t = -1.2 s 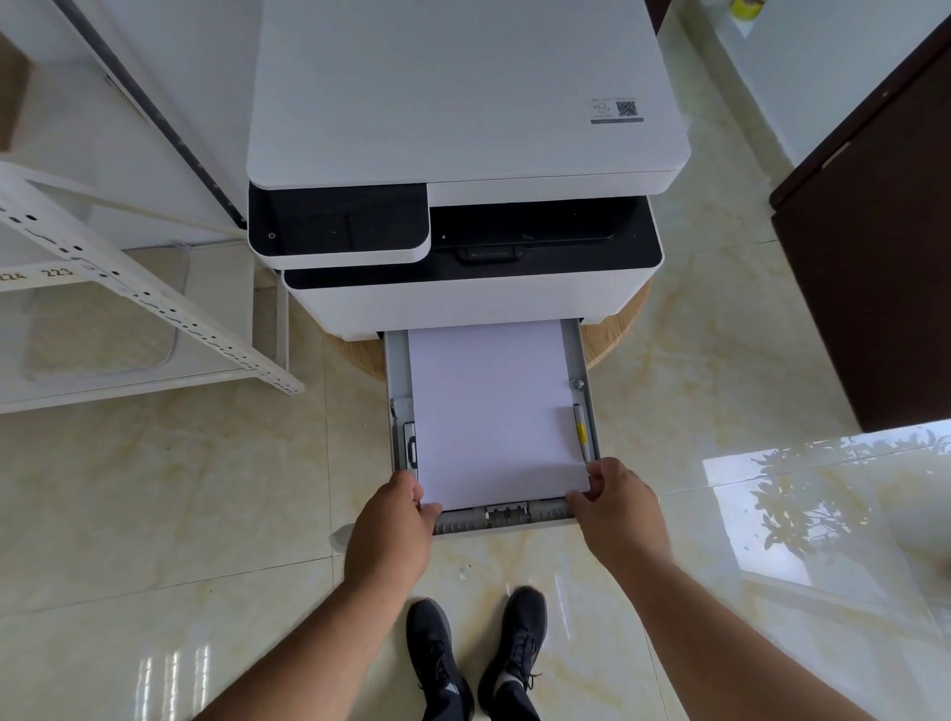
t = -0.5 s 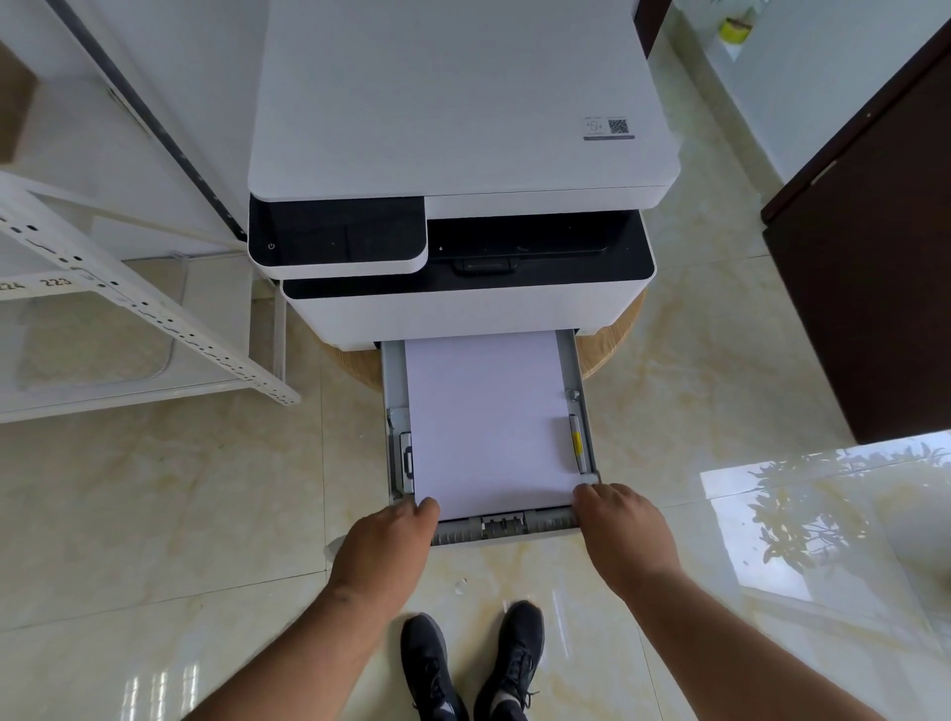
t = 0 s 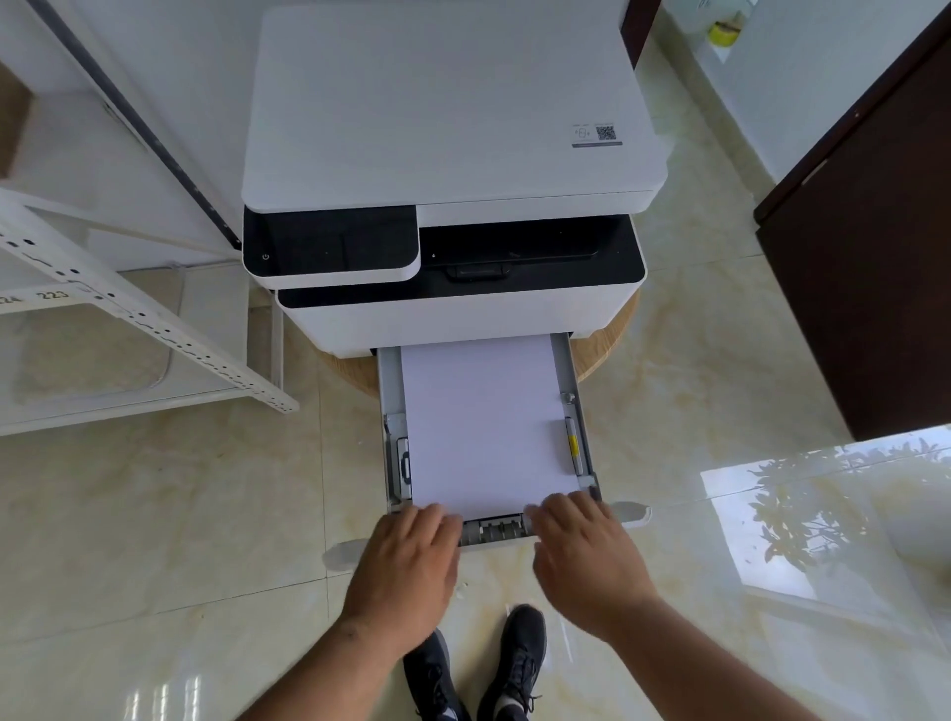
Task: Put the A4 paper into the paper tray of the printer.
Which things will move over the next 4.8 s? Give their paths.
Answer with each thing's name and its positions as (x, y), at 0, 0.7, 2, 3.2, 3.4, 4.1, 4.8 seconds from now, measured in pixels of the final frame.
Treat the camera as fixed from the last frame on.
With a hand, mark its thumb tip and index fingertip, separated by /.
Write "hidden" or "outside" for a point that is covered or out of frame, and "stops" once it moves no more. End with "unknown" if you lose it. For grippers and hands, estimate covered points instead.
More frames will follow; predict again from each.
grey and white printer paper tray: (486, 444) (486, 444) (486, 444) (485, 428) (485, 426) (482, 401) (478, 379)
stack of white A4 paper: (487, 425) (486, 426) (487, 427) (485, 414) (485, 413) (482, 392) (479, 369)
left hand: (451, 554)/(447, 534) (444, 570)/(467, 532) (402, 469)/(400, 465) (368, 555)/(361, 524) (370, 555)/(362, 539) (362, 489)/(355, 492) (367, 432)/(324, 383)
right hand: (552, 557)/(543, 525) (551, 566)/(536, 555) (590, 454)/(574, 468) (603, 489)/(595, 434) (603, 489)/(595, 434) (598, 447)/(592, 403) (586, 402)/(607, 360)

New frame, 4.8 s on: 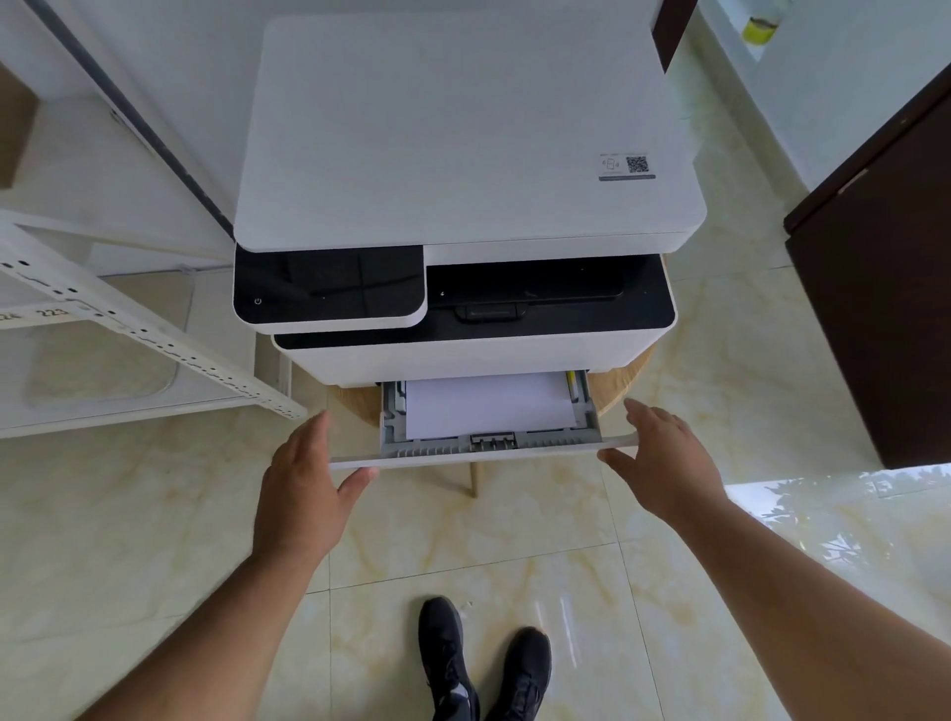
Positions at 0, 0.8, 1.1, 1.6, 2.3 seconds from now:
grey and white printer paper tray: (487, 416) (484, 396) stops
stack of white A4 paper: (489, 404) (486, 385) stops
left hand: (368, 470)/(325, 417) (372, 425)/(328, 372) (373, 418)/(329, 374) stops
right hand: (603, 447)/(627, 400) (587, 410)/(623, 349) stops

